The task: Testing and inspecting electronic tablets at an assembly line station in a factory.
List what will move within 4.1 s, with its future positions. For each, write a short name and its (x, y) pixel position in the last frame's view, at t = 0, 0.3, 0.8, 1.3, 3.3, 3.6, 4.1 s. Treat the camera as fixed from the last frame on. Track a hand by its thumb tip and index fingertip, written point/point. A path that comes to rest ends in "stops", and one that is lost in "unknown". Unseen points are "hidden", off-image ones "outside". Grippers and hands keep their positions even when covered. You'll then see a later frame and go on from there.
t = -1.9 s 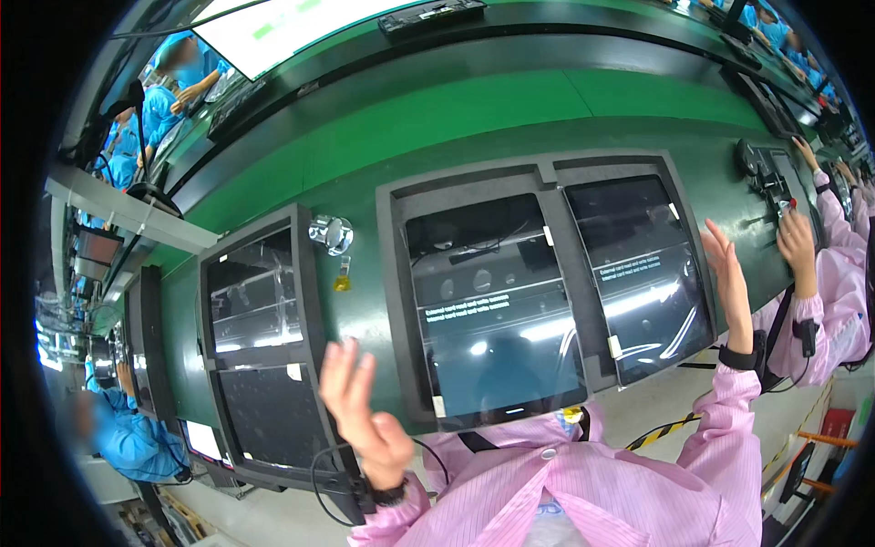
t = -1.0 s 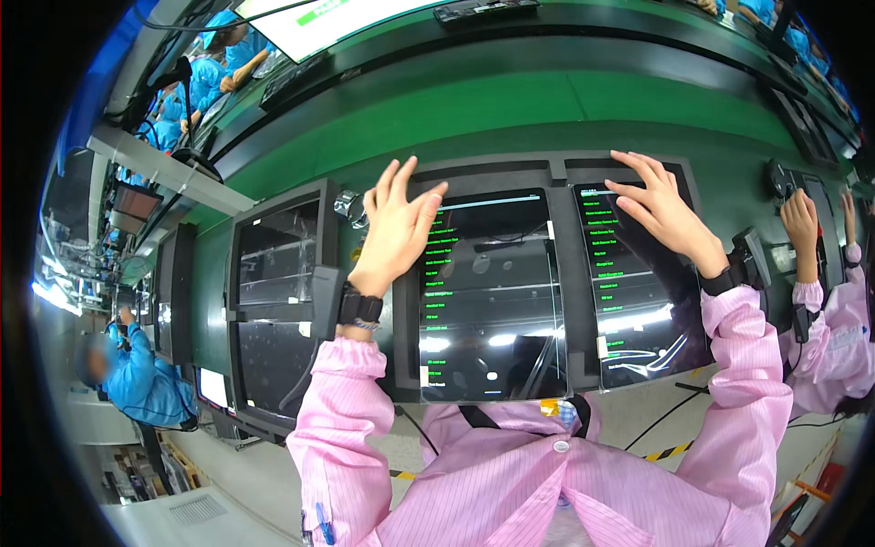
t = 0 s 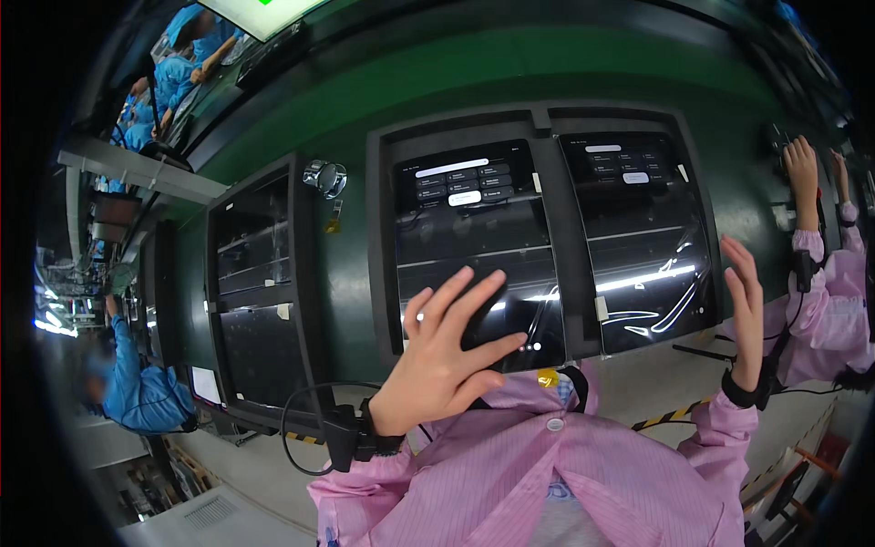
memory card with yellow tab: hidden hidden hidden hidden (687, 355) (657, 363) (571, 380)
left hand: (509, 377)/(516, 342) (536, 388)/(538, 354) (474, 348)/(486, 296) (453, 271)/(455, 254) (633, 348)/(636, 308) (584, 341)/(593, 303) (523, 350)/(528, 303)
right hand: (728, 276)/(721, 246) (716, 296)/(714, 257) (700, 315)/(708, 258) (699, 267)/(694, 252) (690, 358)/(677, 371) (624, 412)/(632, 420) (548, 365)/(532, 380)

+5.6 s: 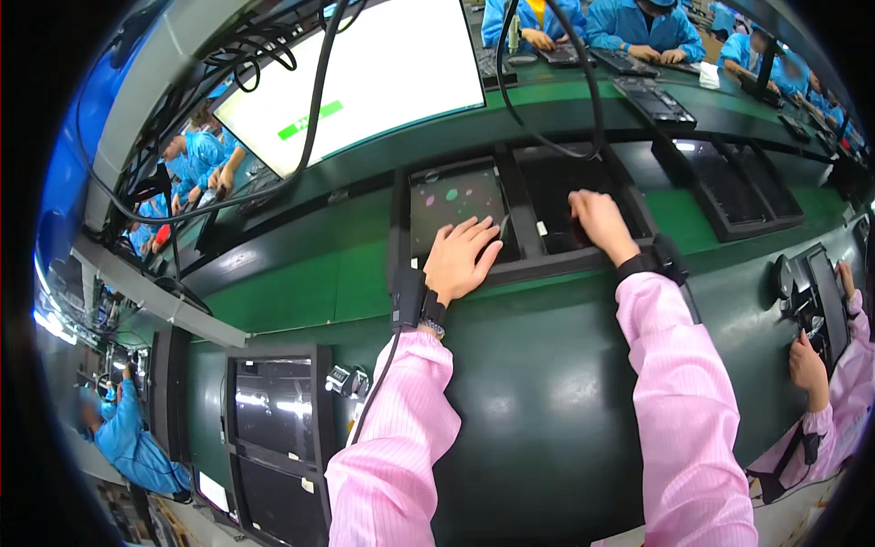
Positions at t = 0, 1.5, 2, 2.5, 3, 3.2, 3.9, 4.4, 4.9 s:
dark foam two-slot tray: (517, 212) (471, 228) stops
black tablet: (458, 209) (399, 248) stops
black tablet: (571, 201) (542, 215) stops
dark foam two-slot tray: (738, 185) (738, 185) (738, 185) (696, 180) (670, 199) (638, 266) (576, 424) (565, 427) (565, 427)
black tablet: (720, 185) (720, 185) (720, 185) (693, 180) (683, 203) (645, 301) (521, 501) (530, 516) (530, 516)
black tablet: (763, 181) (763, 181) (763, 181) (755, 183) (758, 214) (757, 294) (663, 441) (664, 433) (664, 433)
memory card with yellow tab: hidden (678, 301) (714, 293) (722, 294) (732, 304) (744, 337) (767, 433) (738, 428) (734, 424)
memory card with yellow tab: hidden (692, 325) (717, 319) (723, 321) (733, 324) (765, 343) (768, 458) (763, 450) (758, 441)
left hand: (494, 247)/(493, 227) (315, 402)/(335, 373) (663, 236)/(644, 220) (673, 190)/(658, 197) (647, 214)/(635, 223) (604, 370)/(586, 352) outside (584, 528)/(590, 497) (600, 516)/(584, 487)
right hand: (574, 191)/(577, 206) (678, 307)/(657, 312) (715, 300)/(696, 305) (724, 300)/(706, 306) (737, 306)/(722, 304) (772, 327)/(762, 314) (769, 443)/(753, 450) (741, 440)/(736, 442) (737, 430)/(728, 437)

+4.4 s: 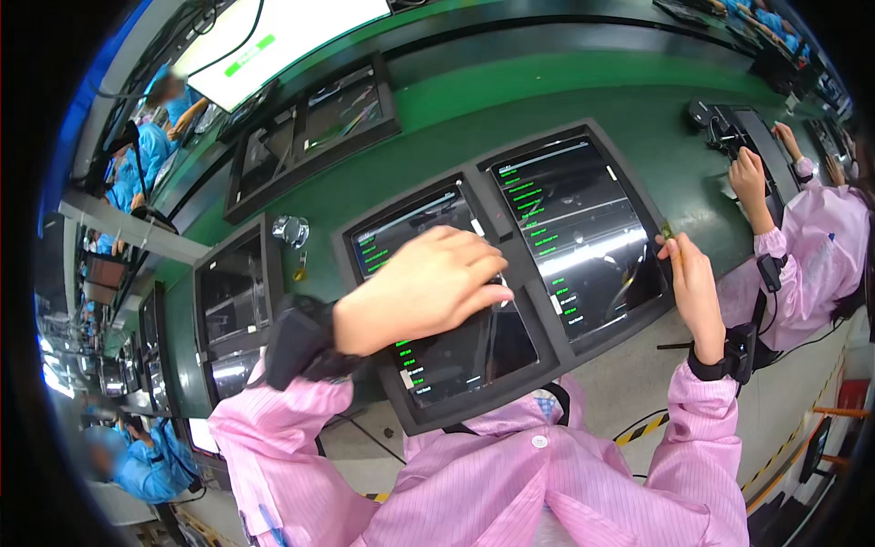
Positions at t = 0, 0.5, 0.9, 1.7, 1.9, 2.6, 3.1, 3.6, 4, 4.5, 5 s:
black tablet: (440, 308) (440, 308) (453, 297) (454, 345) (449, 336) stops
black tablet: (580, 232) (580, 232) (586, 229) (594, 271) (589, 279) stops
memory card with yellow tab: (669, 232) (666, 230) (666, 219) (668, 261) (680, 271) (533, 428) (529, 422) (528, 416) stops
memory card with yellow tab: (712, 267) (700, 253) (691, 242) (693, 276) (706, 295) hidden hidden (568, 410) (564, 405) (631, 381) (664, 347)
left hand: (498, 297)/(498, 264) (529, 311)/(510, 288) (544, 298)/(500, 298) (540, 355)/(509, 345) (535, 363)/(524, 333) (481, 495)/(477, 459) (478, 485)/(478, 453) (516, 426)/(526, 396) (508, 413)/(521, 395) (500, 413)/(517, 394) (494, 409)/(511, 392)
right hand: (675, 242)/(674, 252) (671, 238)/(666, 253) (682, 228)/(673, 248) (679, 262)/(673, 285) (697, 276)/(685, 295) (535, 436)/(520, 444) (532, 424)/(514, 434) (540, 399)/(536, 394) (543, 395)/(534, 396) (648, 381)/(638, 378) (670, 351)/(670, 349)

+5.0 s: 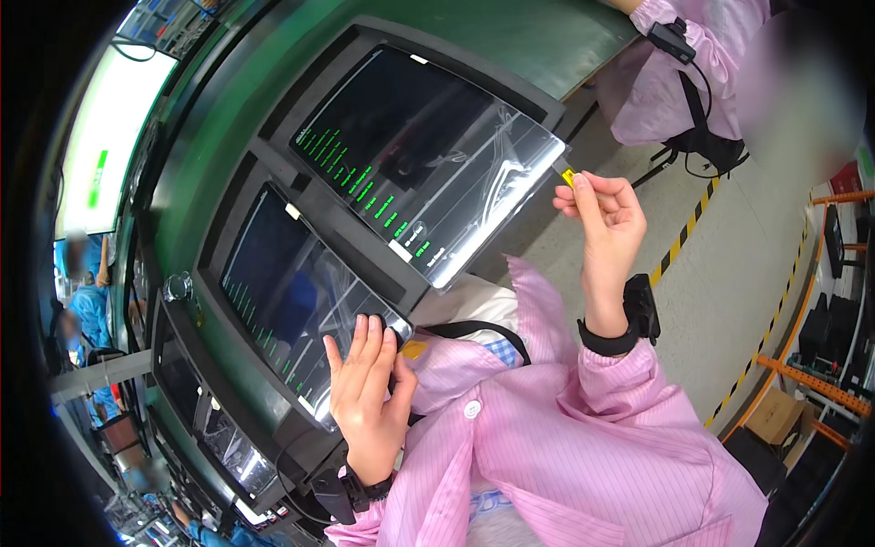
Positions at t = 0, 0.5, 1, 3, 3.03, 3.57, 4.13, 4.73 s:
left hand: (390, 359)/(390, 331) (388, 361)/(389, 331) (246, 285)/(232, 229) (189, 192)/(221, 151) (174, 240)/(201, 185) (266, 398)/(277, 373) (262, 428)/(287, 394) (350, 455)/(257, 394)
right hand: (579, 179)/(581, 177) (572, 173)/(574, 172) (578, 156)/(558, 136) (478, 243)/(444, 226) (471, 246)/(437, 232) (538, 170)/(499, 162) (459, 255)/(437, 251) (597, 101)/(565, 77)

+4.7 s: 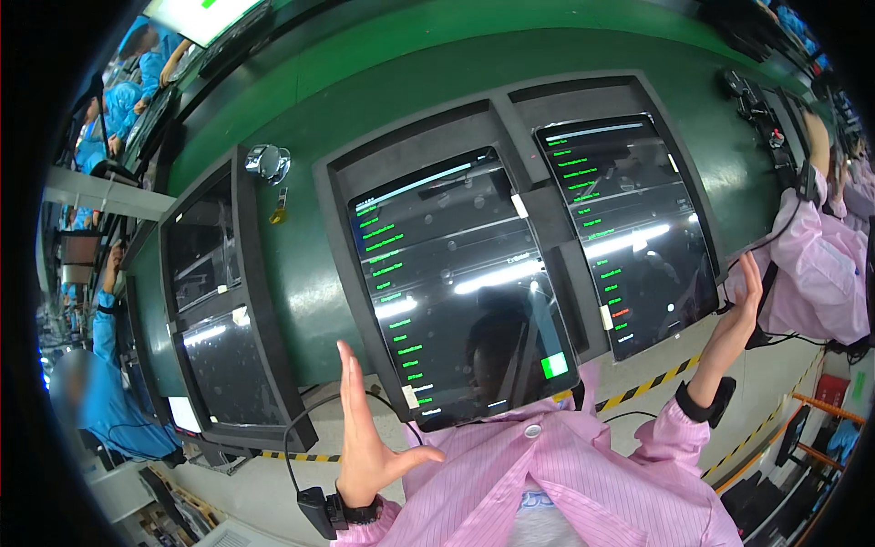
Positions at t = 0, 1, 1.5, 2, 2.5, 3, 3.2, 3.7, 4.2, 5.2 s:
right hand: (752, 294)/(740, 257) (708, 295)/(702, 262) (631, 312)/(621, 271) outside/(330, 479) (443, 492)/(360, 424) (404, 472)/(369, 406) (409, 463)/(380, 409) (590, 113)/(582, 92) (565, 411)/(536, 349) (429, 461)/(366, 435)

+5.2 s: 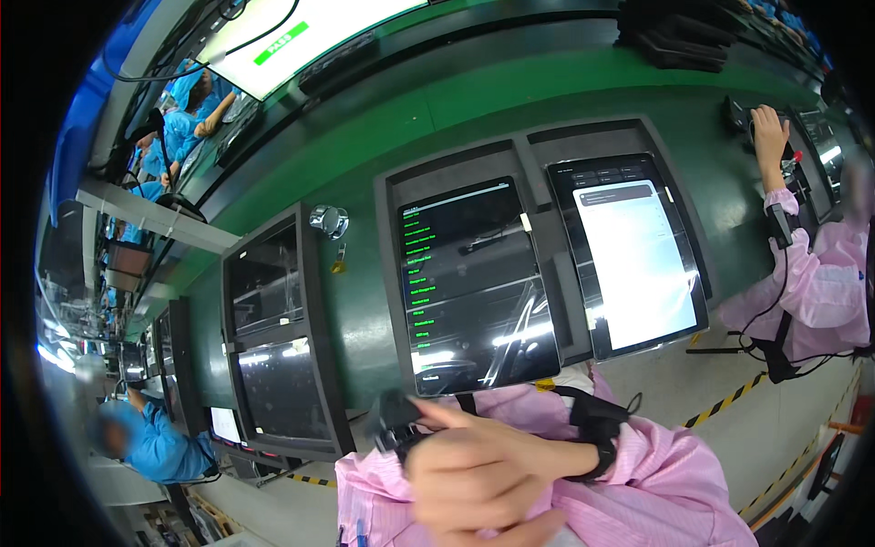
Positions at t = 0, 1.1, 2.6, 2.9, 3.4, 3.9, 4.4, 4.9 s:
left hand: (541, 512)/(549, 498) (418, 212)/(432, 203) (527, 407)/(527, 361) (527, 410)/(524, 361) (499, 387)/(497, 338) (449, 302)/(452, 281) (475, 294)/(481, 271) (483, 297)/(487, 273)
right hand: (447, 468)/(399, 444) (711, 325)/(705, 304) (718, 311)/(712, 281) (707, 320)/(706, 288) (696, 315)/(703, 286) (680, 269)/(665, 258) (661, 248)/(649, 239) (686, 252)/(674, 243)

